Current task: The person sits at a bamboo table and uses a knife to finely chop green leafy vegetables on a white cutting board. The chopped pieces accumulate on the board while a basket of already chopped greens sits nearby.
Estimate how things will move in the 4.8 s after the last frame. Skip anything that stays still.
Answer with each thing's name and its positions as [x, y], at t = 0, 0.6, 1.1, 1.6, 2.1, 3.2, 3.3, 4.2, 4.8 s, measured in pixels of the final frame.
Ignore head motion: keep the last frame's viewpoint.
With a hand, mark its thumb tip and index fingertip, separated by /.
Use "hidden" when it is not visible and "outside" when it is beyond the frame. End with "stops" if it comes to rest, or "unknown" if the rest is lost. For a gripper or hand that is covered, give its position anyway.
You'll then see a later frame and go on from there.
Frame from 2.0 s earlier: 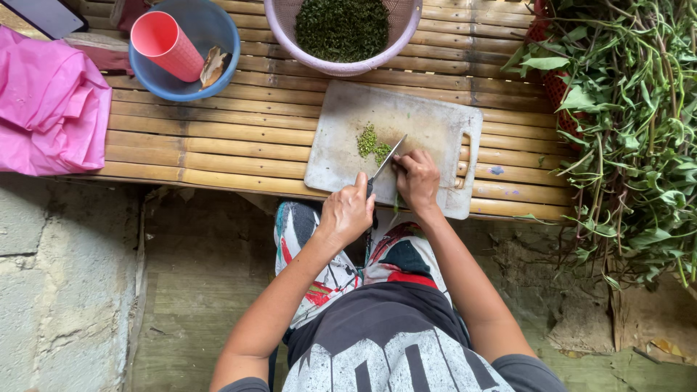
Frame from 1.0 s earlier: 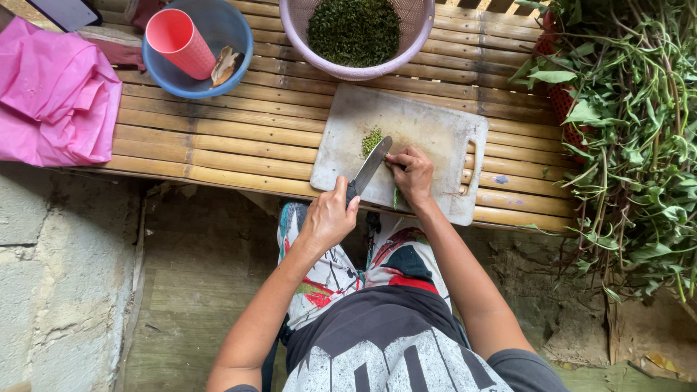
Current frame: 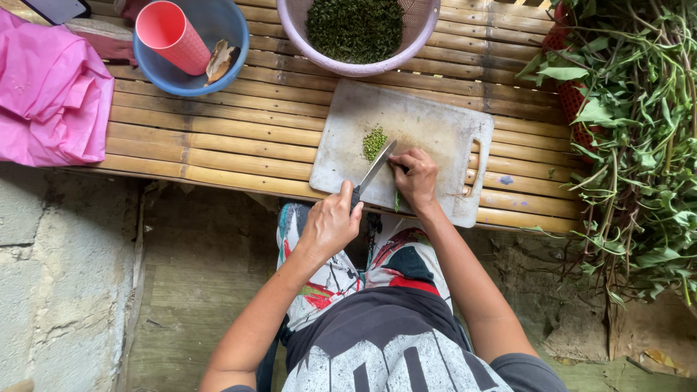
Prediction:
black-handled kitchen knife: [371, 174] [371, 176] [372, 171] [371, 173] [377, 166] [382, 164] [377, 168] [375, 176] [380, 170]
left hand: [360, 204]/[348, 191] [360, 209]/[348, 193] [360, 202]/[348, 188] [360, 203]/[348, 187] [366, 195]/[356, 177] [371, 195]/[360, 174] [366, 198]/[355, 182] [362, 206]/[352, 192] [370, 200]/[359, 184]

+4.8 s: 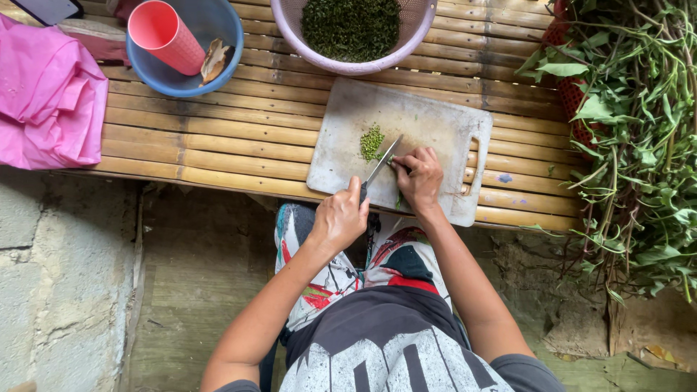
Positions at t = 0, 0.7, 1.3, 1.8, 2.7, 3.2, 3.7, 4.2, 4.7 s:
left hand: [367, 199]/[357, 184] [359, 207]/[348, 193] [364, 200]/[353, 183] [360, 207]/[348, 193] [364, 209]/[353, 189] [359, 204]/[348, 191] [362, 209]/[350, 196] [363, 205]/[352, 192] [360, 208]/[347, 195]

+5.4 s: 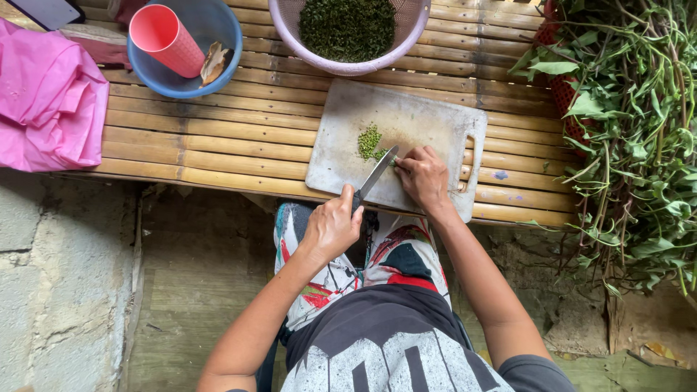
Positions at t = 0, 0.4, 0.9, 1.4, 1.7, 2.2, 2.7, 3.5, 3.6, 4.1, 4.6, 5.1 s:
left hand: [360, 208]/[350, 194] [371, 199]/[359, 182] [359, 207]/[348, 195] [362, 210]/[351, 195] [371, 198]/[360, 181] [361, 206]/[350, 192] stops

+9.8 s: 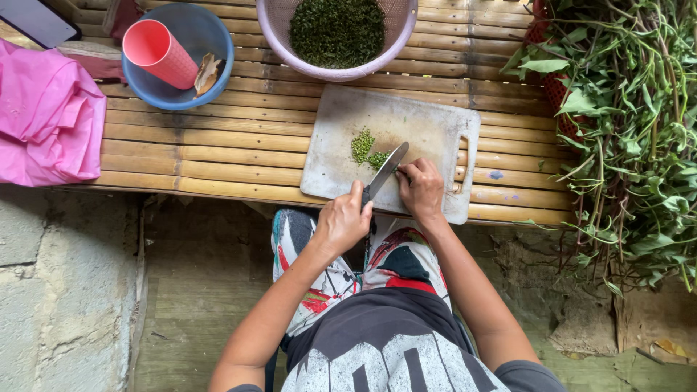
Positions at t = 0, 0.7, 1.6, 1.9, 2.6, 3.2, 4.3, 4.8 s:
black-handled kitchen knife: [382, 175] [355, 170] [369, 169] [362, 173] [363, 176] [369, 171] [368, 173] [363, 178]
bunch of green stems: [399, 172] [381, 161] stops
left hand: [369, 202]/[359, 190] [344, 198]/[333, 186] [365, 198]/[351, 187] [354, 204]/[341, 194] [355, 208]/[342, 195] [361, 202]/[348, 188] [357, 204]/[346, 186] [352, 209]/[340, 196]
right hand: [399, 172]/[401, 169] [382, 159]/[383, 155] [382, 161]/[384, 158] [383, 159]/[386, 157] [383, 160]/[387, 157] [387, 163]/[387, 160] stops

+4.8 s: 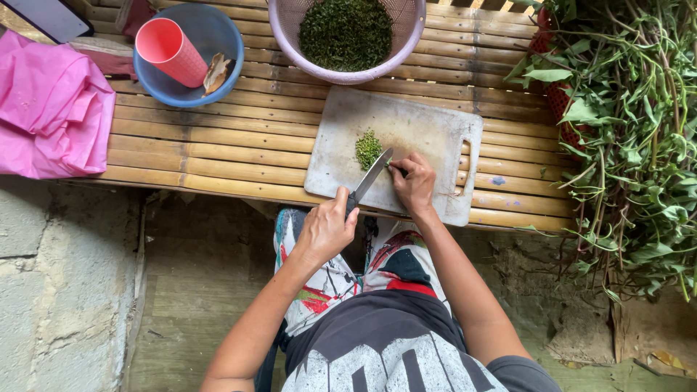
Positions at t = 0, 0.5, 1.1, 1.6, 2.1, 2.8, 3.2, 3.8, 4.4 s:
left hand: [356, 210]/[344, 197] [362, 206]/[352, 184] [352, 212]/[342, 200] [355, 213]/[344, 197] [363, 205]/[353, 190] [358, 210]/[346, 197] [362, 209]/[352, 186] [354, 212]/[342, 199] [360, 216]/[349, 195]

